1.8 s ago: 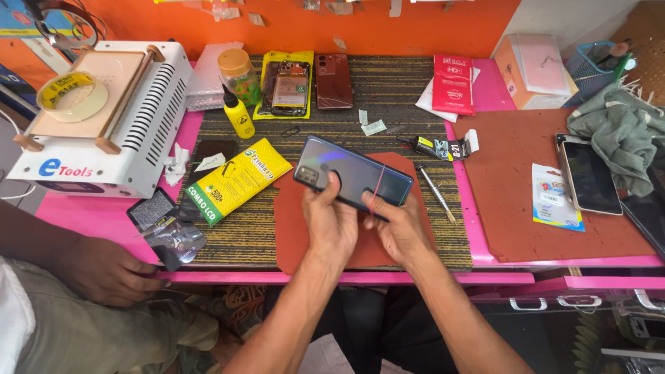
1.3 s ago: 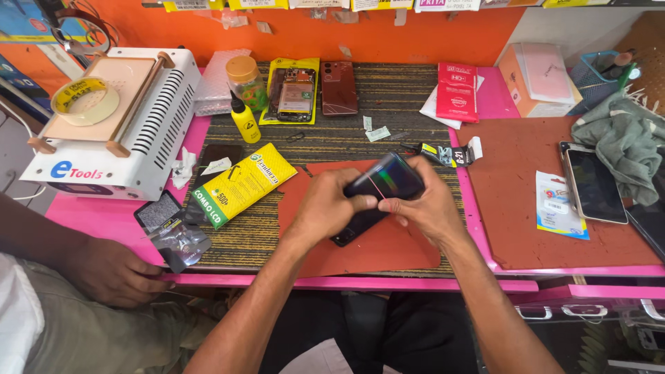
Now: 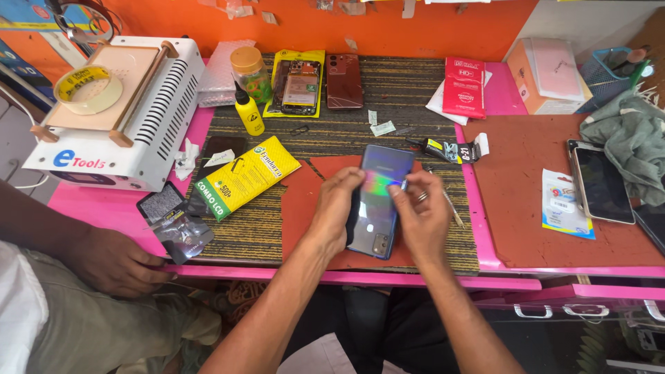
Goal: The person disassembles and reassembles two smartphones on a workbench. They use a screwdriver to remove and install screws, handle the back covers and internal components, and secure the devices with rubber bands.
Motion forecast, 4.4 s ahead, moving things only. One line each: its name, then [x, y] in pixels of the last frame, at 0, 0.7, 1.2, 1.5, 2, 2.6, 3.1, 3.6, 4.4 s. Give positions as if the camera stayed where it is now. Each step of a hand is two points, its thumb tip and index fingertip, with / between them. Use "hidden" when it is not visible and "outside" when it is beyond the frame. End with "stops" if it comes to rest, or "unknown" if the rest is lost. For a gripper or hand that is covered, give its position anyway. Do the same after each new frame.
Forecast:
dark blue smartphone with red rubber band: [378, 202] [372, 203] [378, 197] [384, 187] [392, 197] [378, 197] [390, 197] stops
small wire SIM ejector pin: [299, 130] [299, 130] [313, 149] [323, 163] [341, 187] [356, 174] [352, 152] [355, 162] [356, 170]
left hand: [363, 175]/[373, 175] [348, 180]/[350, 189] [300, 135]/[298, 125] [319, 127]/[311, 121] [334, 181]/[347, 177] [369, 172]/[366, 166] [351, 151]/[350, 144] [352, 157]/[354, 160] [350, 165]/[353, 156]
right hand: [394, 188]/[409, 176] [388, 191]/[398, 186] [400, 188]/[420, 156] [409, 181]/[433, 167] [418, 183]/[414, 168] [385, 189]/[382, 172] [393, 184]/[382, 176] [387, 188]/[389, 174] [394, 185]/[388, 172]

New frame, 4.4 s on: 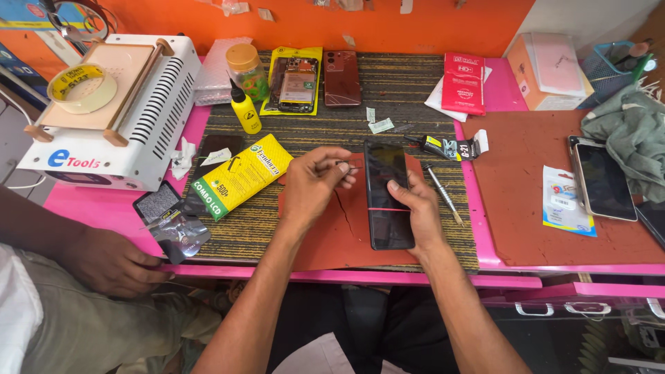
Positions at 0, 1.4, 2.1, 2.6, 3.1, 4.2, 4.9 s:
dark blue smartphone with red rubber band: [388, 194] [382, 197] [389, 193] [385, 197] [383, 205] [531, 199] [525, 203]
left hand: [347, 163]/[350, 154] [344, 161]/[348, 161] [344, 167]/[350, 160] [346, 164]/[350, 157] [316, 134]/[339, 125] [358, 144]/[373, 143] [364, 159]/[375, 154]
right hand: [392, 183]/[385, 170] [383, 186]/[384, 174] [391, 183]/[387, 172] [387, 185]/[385, 173] [382, 194]/[378, 176] [526, 187]/[558, 173] [479, 145]/[479, 142]

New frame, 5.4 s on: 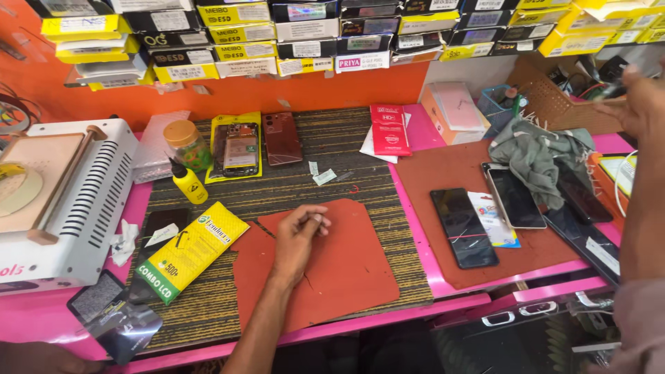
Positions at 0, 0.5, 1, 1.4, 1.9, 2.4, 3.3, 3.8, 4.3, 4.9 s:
mint green smartphone: [159, 241] [159, 241] [159, 241] [159, 241] [192, 239] [312, 241] [308, 255] [308, 254] [308, 259] [321, 267]
yellow Combo LCD packet: [192, 251] [192, 251] [213, 244] [375, 190] [403, 184] stops
black printed plastic pouch: [114, 316] [114, 316] [114, 316] [114, 316] [120, 308] [237, 304] [153, 276] [146, 270] stops
white paper label: [162, 235] [162, 235] [162, 235] [162, 235] [192, 230] [317, 240] [404, 210] stops
left hand: [318, 217]/[327, 211] [314, 220]/[319, 210] [228, 254]/[211, 230] [222, 240]/[193, 226] [212, 250]/[159, 234] [325, 267]/[292, 232] [120, 314]/[109, 281] [315, 267]/[288, 245] [314, 267]/[309, 252] [327, 284]/[329, 250]
right hand: [628, 69]/[658, 59] [380, 196]/[383, 183] [305, 236]/[309, 216] [394, 186]/[409, 167] [358, 218]/[363, 205] [327, 238]/[329, 236] [409, 210]/[414, 200] [319, 244]/[320, 237] [321, 248]/[330, 246] [374, 209]/[372, 202]

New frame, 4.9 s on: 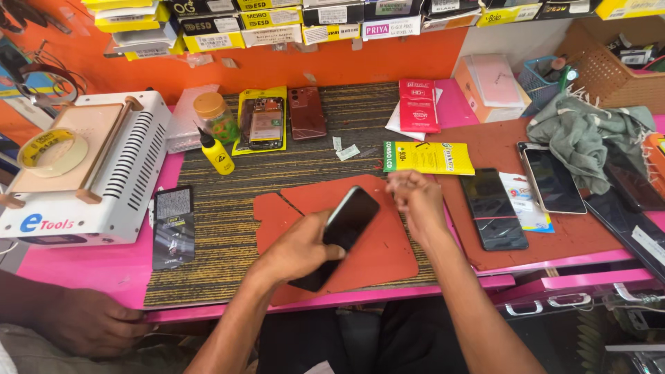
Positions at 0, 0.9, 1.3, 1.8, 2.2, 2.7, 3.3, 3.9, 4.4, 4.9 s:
mint green smartphone: [336, 238] [339, 206] [341, 213] [340, 202] [318, 218] [359, 207] [343, 199] [352, 234] [341, 236] [339, 237]
left hand: [340, 252]/[344, 220] [340, 231]/[335, 188] [344, 235]/[336, 196] [331, 195]/[292, 184] [307, 207]/[342, 196] [345, 207]/[337, 183] [332, 215]/[338, 194] [365, 246]/[353, 198] [354, 233]/[355, 218] [352, 237]/[352, 210]
right hand: [393, 183]/[391, 176] [349, 235]/[355, 191] [354, 237]/[349, 196] [351, 216]/[352, 213] [321, 273]/[326, 242] [352, 238]/[354, 215] [364, 228]/[364, 204] [377, 211]/[381, 205] [372, 217]/[385, 220] [376, 213]/[386, 220]

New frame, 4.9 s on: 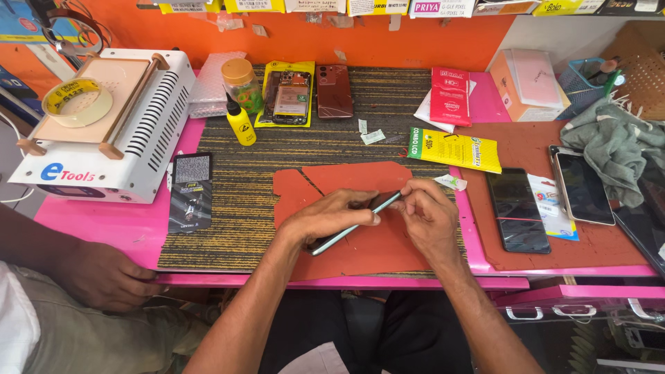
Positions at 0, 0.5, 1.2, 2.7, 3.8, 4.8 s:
mint green smartphone: [355, 221] [354, 221] [350, 224] [368, 216] [369, 223] [359, 190]
left hand: [374, 222]/[373, 195] [375, 220]/[378, 204] [370, 193]/[377, 189] [390, 216]/[366, 166] [379, 241]/[381, 190] [351, 154]/[335, 151]
right hand: [399, 201]/[410, 209] [405, 203]/[412, 205] [365, 241]/[364, 238] [411, 187]/[405, 181] [405, 201]/[397, 181] [400, 205]/[402, 204]

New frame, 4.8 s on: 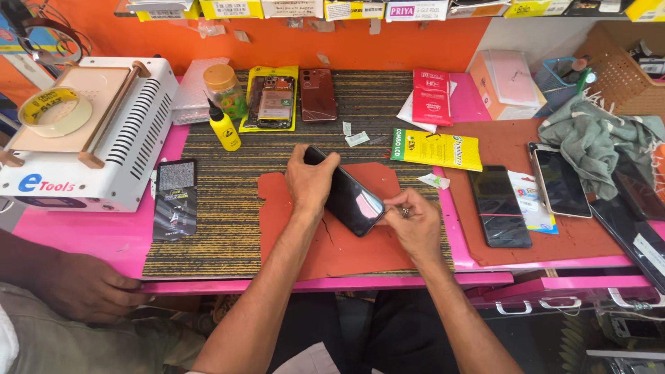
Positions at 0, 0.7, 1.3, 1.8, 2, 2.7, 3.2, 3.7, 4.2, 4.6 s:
mint green smartphone: [344, 191] [348, 187] [352, 195] [353, 194] [358, 207] [349, 226] [343, 231] [344, 229] [351, 229] [358, 213]
left hand: [335, 156]/[320, 154] [341, 147]/[325, 154] [367, 182]/[371, 197] [345, 169]/[371, 181] [369, 188]/[371, 180] [373, 208]/[370, 215] [370, 218]/[363, 222] [367, 220]/[364, 204] [372, 221]/[358, 181] [376, 228]/[335, 163]
right hand: [386, 205]/[388, 203] [395, 196]/[391, 183] [411, 181]/[395, 189] [391, 192]/[387, 178] [375, 211]/[381, 188] [380, 208]/[385, 196] [386, 208]/[382, 203] [377, 204]/[392, 200] [390, 199]/[393, 182] [394, 196]/[391, 178]

